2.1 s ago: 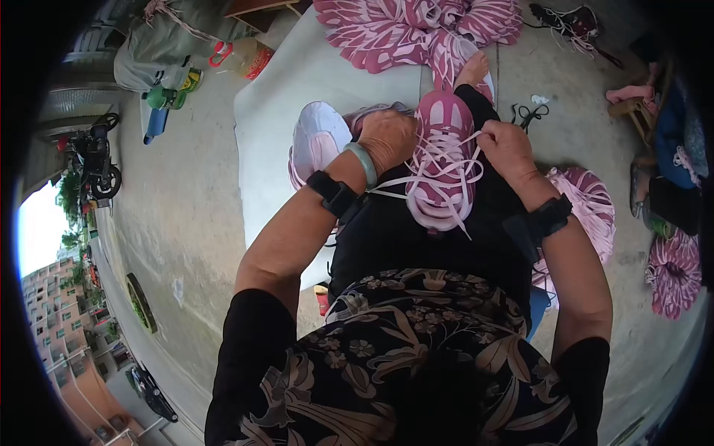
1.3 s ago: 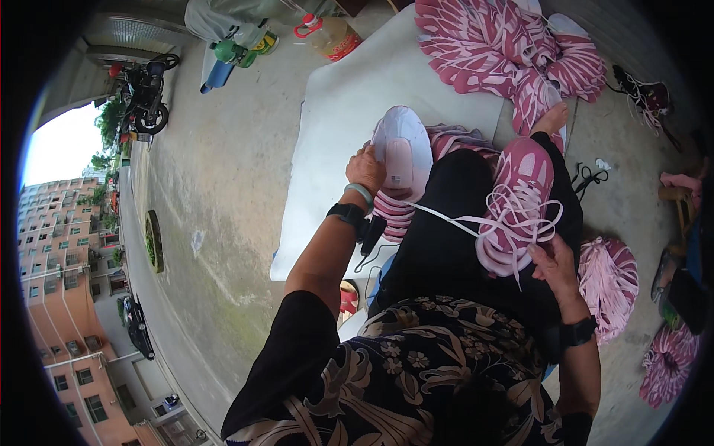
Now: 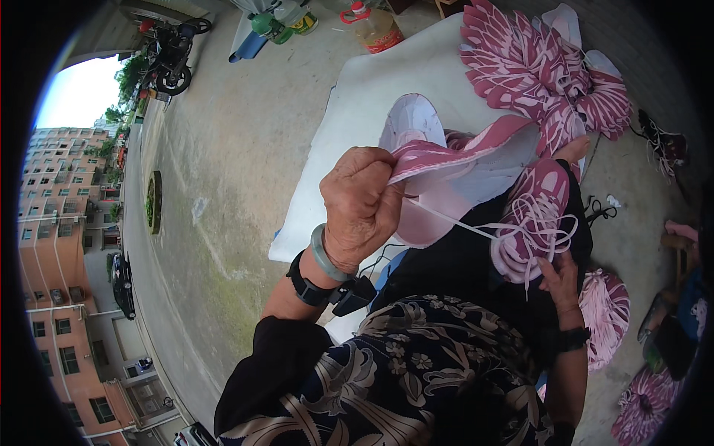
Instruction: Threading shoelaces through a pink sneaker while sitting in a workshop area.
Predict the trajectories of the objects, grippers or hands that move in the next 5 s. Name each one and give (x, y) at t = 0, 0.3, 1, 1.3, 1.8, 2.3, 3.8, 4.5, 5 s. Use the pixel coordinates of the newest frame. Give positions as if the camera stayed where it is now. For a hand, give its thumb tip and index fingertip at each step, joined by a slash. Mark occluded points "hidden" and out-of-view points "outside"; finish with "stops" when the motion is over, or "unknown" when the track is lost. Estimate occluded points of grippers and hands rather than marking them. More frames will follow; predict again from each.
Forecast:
pink sneaker upper: (532, 221) (526, 218) (529, 223) (543, 237) (537, 228) (536, 225) hidden hidden hidden
pink sneaker upper: (457, 173) (449, 178) (486, 220) (524, 233) (522, 222) (516, 227) (540, 228) stops
left hand: (394, 177)/(391, 178) (406, 170)/(401, 174) (434, 273)/(445, 249) (487, 269)/(476, 261) (487, 254)/(485, 247) (475, 262)/(479, 253) (508, 247)/(516, 220) (502, 257)/(516, 236) unknown
right hand: (541, 262)/(548, 243) (534, 259)/(541, 241) (539, 250)/(544, 249) (541, 249)/(545, 250) (518, 271)/(534, 272) (519, 277)/(527, 275) (547, 272)/(559, 251) (528, 285)/(544, 260) (525, 286)/(545, 263)

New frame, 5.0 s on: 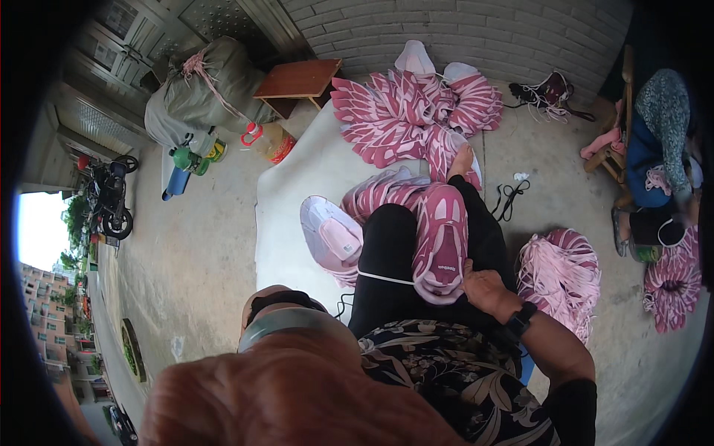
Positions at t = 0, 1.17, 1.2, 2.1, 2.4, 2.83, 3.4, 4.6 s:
light pink shoelace: hidden hidden hidden (523, 246) (512, 250) (489, 255) (494, 238) (441, 226)
left hand: outside/(485, 404) (392, 221)/(397, 231) (392, 221)/(396, 230) (439, 225)/(441, 224) (484, 252)/(488, 267) (391, 235)/(393, 235) (454, 250)/(453, 243) (431, 236)/(423, 225)
right hand: (464, 287)/(471, 261) (537, 272)/(537, 268) (537, 271)/(537, 267) (502, 265)/(505, 264) (520, 268)/(522, 267) (609, 271)/(609, 275) (451, 249)/(448, 241) (455, 230)/(455, 228)

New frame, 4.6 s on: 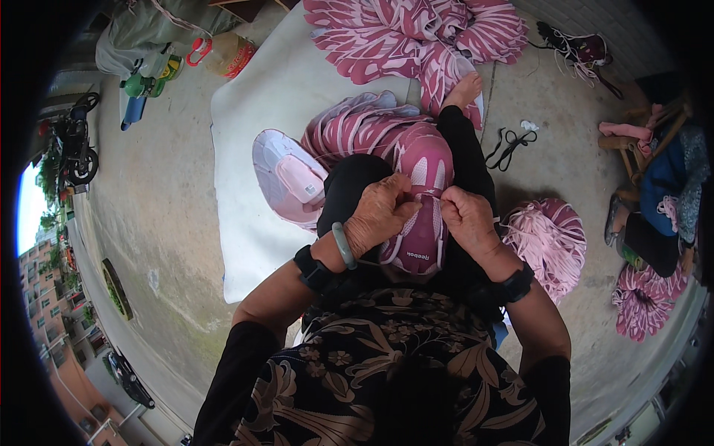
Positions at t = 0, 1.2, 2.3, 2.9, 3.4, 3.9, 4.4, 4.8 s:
pink sneaker upper: (422, 203) (424, 207) (425, 210) (429, 216) (429, 216) (429, 216) (423, 197) (426, 201)
light pink shoelace: (431, 194) (432, 202) (440, 198) (440, 229) (451, 229) (461, 228) (442, 199) (448, 186)
left hand: (415, 205)/(408, 190) (419, 205)/(419, 195) (386, 202)/(397, 191) (114, 42)/(117, 40) unknown
right hand: (447, 203)/(448, 201) (439, 207)/(448, 206) (498, 211)/(499, 205) (698, 219)/(700, 207) unknown

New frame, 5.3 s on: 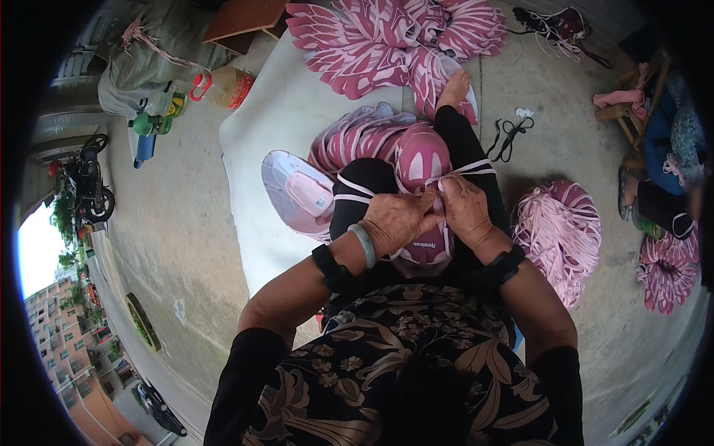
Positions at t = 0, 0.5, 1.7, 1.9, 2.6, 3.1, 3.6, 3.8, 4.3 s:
light pink shoelace: (441, 178) (430, 188) (453, 157) (457, 159) (438, 177) (441, 179) stops
left hand: (439, 222)/(429, 194) (404, 216)/(415, 203) (387, 205)/(379, 213) (402, 185)/(402, 197) (405, 183)/(404, 183) (415, 197)/(410, 177) (418, 212)/(415, 176) (417, 210)/(410, 173) (414, 204)/(412, 182)
right hand: (444, 197)/(444, 187) (437, 188)/(435, 175) (625, 38)/(600, 7) (644, 49)/(632, 27) (477, 194)/(478, 174) (429, 226)/(458, 195) (424, 216)/(455, 190) (423, 218)/(453, 189) (422, 213)/(450, 183)

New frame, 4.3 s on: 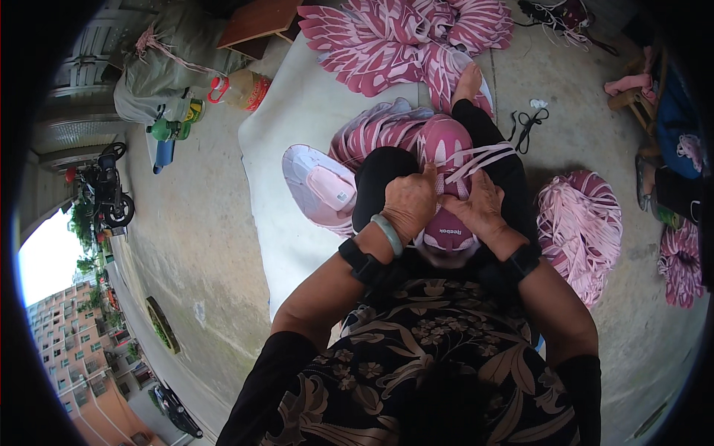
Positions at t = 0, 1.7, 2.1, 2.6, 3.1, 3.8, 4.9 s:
light pink shoelace: (463, 164) (461, 160) (458, 163) (462, 164) (463, 166) (458, 163) (443, 179)
left hand: (434, 190)/(431, 168) (423, 186)/(424, 175) (420, 189)/(423, 171) (424, 186)/(424, 177) (419, 184)/(423, 177) (428, 179)/(427, 176) (403, 147)/(406, 143)
right hand: (443, 200)/(470, 170) (438, 188)/(462, 168) (433, 189)/(466, 173) (438, 189)/(466, 175) (437, 195)/(443, 190) (442, 188)/(445, 189) (477, 202)/(489, 204)

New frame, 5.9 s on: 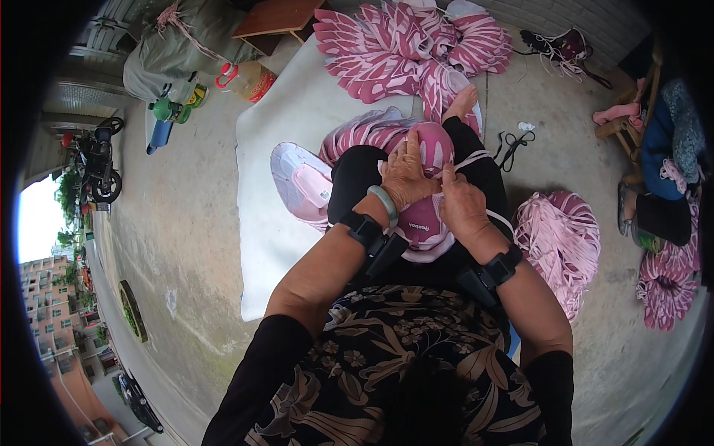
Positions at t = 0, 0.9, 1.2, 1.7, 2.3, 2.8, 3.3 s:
light pink shoelace: (452, 173) (445, 184) (414, 175) (418, 177) (432, 170) (416, 180) (416, 177)
left hand: (444, 187)/(409, 131) (434, 185)/(439, 170) (438, 192)/(438, 185) (443, 203)/(445, 197) (447, 198)/(448, 190) (168, 224)/(172, 231) (108, 169)/(109, 155)
right hand: (448, 198)/(451, 162) (455, 192)/(446, 177) (454, 190)/(448, 183) (455, 191)/(446, 182) (458, 187)/(453, 174) (511, 226)/(507, 227) (510, 229)/(508, 228)

